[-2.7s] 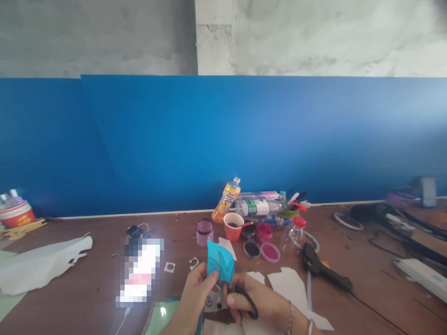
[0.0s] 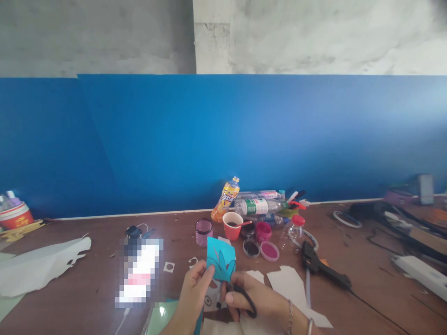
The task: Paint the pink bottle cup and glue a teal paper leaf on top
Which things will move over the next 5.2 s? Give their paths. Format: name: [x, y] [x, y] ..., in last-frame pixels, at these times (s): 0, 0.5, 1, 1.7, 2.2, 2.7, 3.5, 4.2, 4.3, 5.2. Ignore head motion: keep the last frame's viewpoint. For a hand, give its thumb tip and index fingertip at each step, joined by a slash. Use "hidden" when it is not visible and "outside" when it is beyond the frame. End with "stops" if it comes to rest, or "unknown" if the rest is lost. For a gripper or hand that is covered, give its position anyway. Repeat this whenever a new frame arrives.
right hand: [228, 300]/[226, 303] [226, 302]/[225, 304] [226, 300]/[227, 304] [226, 301]/[227, 304] [226, 302]/[228, 303] [227, 303]/[229, 304] [228, 305]/[232, 306] stops

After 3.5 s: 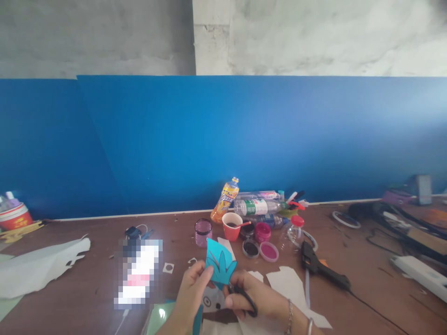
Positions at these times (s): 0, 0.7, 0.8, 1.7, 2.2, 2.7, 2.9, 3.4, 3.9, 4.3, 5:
teal paper leaf: [220, 262] [221, 267] [221, 268] [220, 268] [221, 268] [222, 272] [222, 272] [223, 273] [223, 278] [222, 278] [219, 286]
right hand: [228, 305]/[231, 307] [229, 307]/[234, 308] [229, 307]/[234, 308] [228, 308]/[234, 308] [229, 311]/[235, 310] [229, 312]/[231, 307] [230, 313]/[232, 307] [231, 313]/[234, 308] [231, 316]/[227, 306] [230, 315]/[230, 308] [228, 313]/[225, 309]

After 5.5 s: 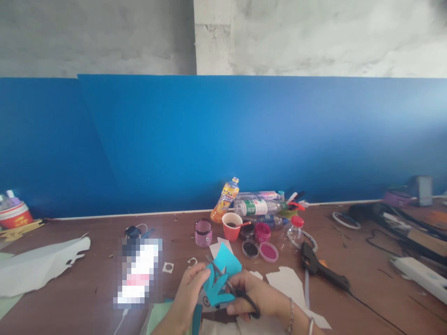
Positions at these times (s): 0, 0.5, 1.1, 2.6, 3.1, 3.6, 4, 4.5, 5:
black-handled scissors: [235, 291] [234, 276] [237, 268] [229, 285] stops
teal paper leaf: [217, 288] [214, 294] [219, 278] [205, 261] stops
left hand: [211, 267]/[211, 276] [215, 272]/[208, 279] [224, 278]/[219, 282] [211, 264]/[210, 260] [210, 264]/[210, 259] [210, 262]/[210, 260] [208, 260]/[209, 259] stops
right hand: [227, 315]/[232, 309] [226, 289]/[224, 288] [224, 275]/[231, 277] [218, 297]/[219, 296] [219, 298]/[220, 295] [219, 297]/[221, 297] [219, 299]/[221, 297] stops

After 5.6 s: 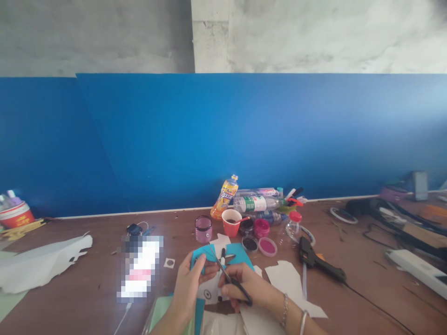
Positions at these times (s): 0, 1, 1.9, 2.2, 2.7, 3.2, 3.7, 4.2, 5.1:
right hand: [220, 292]/[221, 290] [221, 293]/[223, 293] [222, 295]/[225, 296] stops

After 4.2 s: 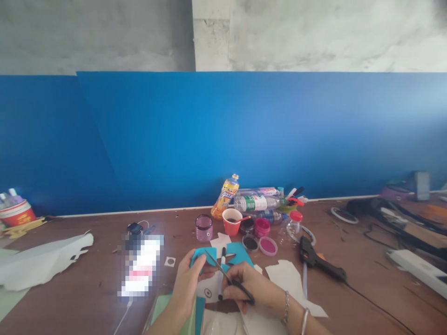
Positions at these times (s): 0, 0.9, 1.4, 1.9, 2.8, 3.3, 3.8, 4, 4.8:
teal paper leaf: [205, 257] [207, 259] [208, 260] [208, 260] [212, 263] [214, 264] [215, 264] [216, 265] [218, 267]
left hand: [209, 255]/[209, 256] [212, 257]/[212, 258] [209, 256]/[208, 262] [209, 257]/[208, 265] [214, 258]/[211, 267] [214, 259]/[211, 268] [214, 259]/[211, 270] [215, 260]/[213, 269] [213, 259]/[209, 269]

